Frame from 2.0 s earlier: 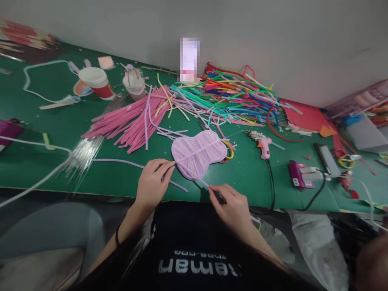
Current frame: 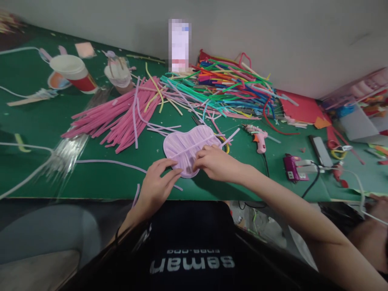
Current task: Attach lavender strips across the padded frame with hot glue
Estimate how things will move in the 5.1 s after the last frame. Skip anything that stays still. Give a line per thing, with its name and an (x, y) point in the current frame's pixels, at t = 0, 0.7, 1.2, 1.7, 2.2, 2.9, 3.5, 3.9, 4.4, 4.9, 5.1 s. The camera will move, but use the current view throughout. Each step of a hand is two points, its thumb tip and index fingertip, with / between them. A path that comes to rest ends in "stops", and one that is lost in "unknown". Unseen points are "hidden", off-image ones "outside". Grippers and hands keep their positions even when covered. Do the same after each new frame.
lavender padded frame: (190, 150) (190, 149) (190, 148) (190, 148) (184, 153) stops
lavender pipe cleaner strip: (205, 162) (203, 164) (201, 164) (201, 165) (196, 168) (194, 166) (193, 162) (193, 162) (193, 163) (195, 166) (195, 166)
left hand: (178, 175)/(182, 172) (184, 177)/(185, 173) (187, 183)/(190, 174) (193, 175)/(186, 150) (179, 183)/(176, 157) (175, 183)/(178, 182) (175, 182)/(178, 183) (177, 183)/(180, 182) (184, 184)/(187, 177) stops
right hand: (203, 166)/(193, 172) (200, 166)/(193, 172) (201, 166)/(193, 172) (199, 169)/(194, 170) (190, 174)/(183, 178) (190, 171)/(182, 176) (199, 156)/(199, 157) (198, 155)/(199, 156) (199, 156)/(199, 157) (203, 165)/(201, 164) (203, 167)/(200, 165)

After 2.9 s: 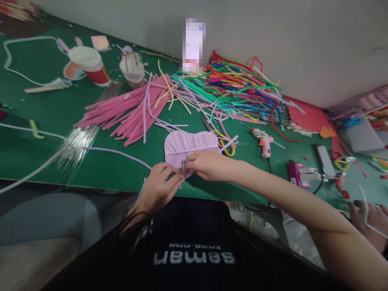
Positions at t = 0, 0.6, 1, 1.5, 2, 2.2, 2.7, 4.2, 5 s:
lavender pipe cleaner strip: (200, 165) (199, 161) (199, 161) (199, 162) (200, 165) (201, 165) (200, 166) (204, 166) (208, 166)
left hand: (181, 179)/(184, 179) (181, 179)/(184, 180) (182, 180)/(185, 179) (189, 181)/(193, 174) (188, 182)/(193, 174) (188, 182)/(193, 174) (170, 175)/(171, 169) (199, 178)/(200, 167) (203, 165)/(205, 166)
right hand: (196, 169)/(187, 173) (206, 155)/(205, 156) (204, 154)/(204, 156) (205, 156)/(205, 156) (209, 164)/(206, 164) (209, 166)/(206, 165) (210, 164)/(206, 165) (223, 161)/(215, 166) (225, 159)/(218, 162)

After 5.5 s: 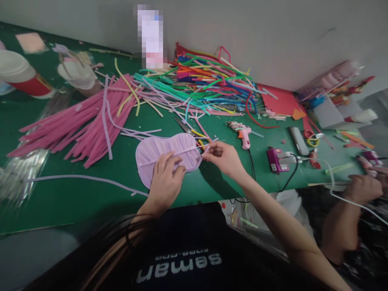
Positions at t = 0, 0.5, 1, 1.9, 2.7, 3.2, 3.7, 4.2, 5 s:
left hand: (184, 171)/(184, 171) (183, 170)/(184, 171) (192, 180)/(195, 171) (189, 171)/(188, 171) stops
right hand: (201, 157)/(206, 152) (197, 156)/(196, 153) (198, 154)/(196, 153) (195, 156)/(190, 153) (201, 156)/(192, 151) (198, 155)/(199, 153) (199, 155)/(198, 156) (203, 151)/(199, 152) (198, 153)/(195, 153)

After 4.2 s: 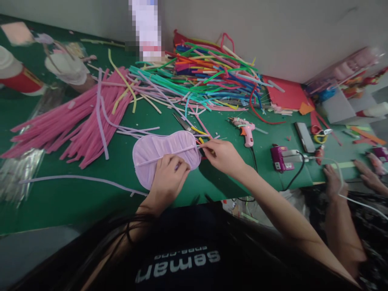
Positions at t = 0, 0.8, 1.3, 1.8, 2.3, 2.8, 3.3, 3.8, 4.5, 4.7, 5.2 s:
lavender pipe cleaner strip: (195, 168) (195, 168) (195, 168) (194, 169) (195, 168) (194, 168) (193, 168) (191, 169) (191, 169) (191, 169) (187, 171)
left hand: (189, 171)/(188, 170) (189, 171)/(188, 170) (189, 171)/(188, 171) (189, 171)/(188, 171) (189, 171)/(189, 171) (189, 171)/(189, 171) (184, 172)/(184, 166) (184, 171)/(184, 171) (184, 172)/(183, 171) (185, 172)/(184, 171) (166, 146)/(157, 128)
right hand: (204, 150)/(199, 150) (198, 151)/(195, 151) (199, 151)/(195, 152) (199, 149)/(196, 151) (204, 155)/(200, 152) (204, 162)/(193, 157) (207, 156)/(210, 160) (201, 162)/(197, 153) (198, 171)/(195, 169) (193, 178)/(187, 171) (198, 165)/(201, 154)

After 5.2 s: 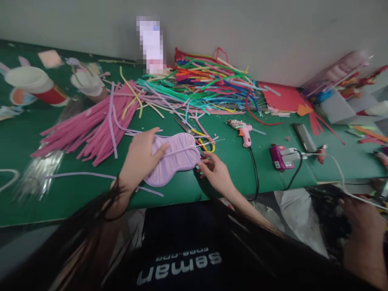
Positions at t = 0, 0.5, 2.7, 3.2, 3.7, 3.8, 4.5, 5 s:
lavender padded frame: (170, 158) (176, 129) (174, 143) (170, 144) stops
scissors with red and yellow handles: (195, 133) (195, 133) (235, 140) (250, 135) (270, 128) (220, 146) (197, 146) (198, 146)
left hand: (168, 145)/(160, 129) (184, 113)/(174, 105) (170, 124)/(167, 117) (163, 119)/(162, 117) (165, 119)/(164, 117) (165, 118)/(166, 118) (167, 117)/(169, 118) (167, 117)/(170, 118)
right hand: (198, 163)/(201, 154) (204, 121)/(205, 109) (222, 144)/(229, 140) unknown

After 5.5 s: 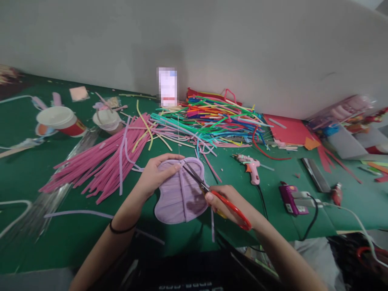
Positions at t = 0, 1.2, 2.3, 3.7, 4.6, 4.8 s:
lavender padded frame: (181, 191) (183, 192) (185, 192) (186, 194) (185, 197) (185, 198)
scissors with red and yellow handles: (207, 189) (207, 195) (220, 191) (219, 200) stops
right hand: (204, 196)/(213, 209) (196, 199)/(212, 204) (209, 189)/(221, 197) (196, 169)/(187, 169) (193, 158)/(191, 169) (186, 169)/(186, 165)

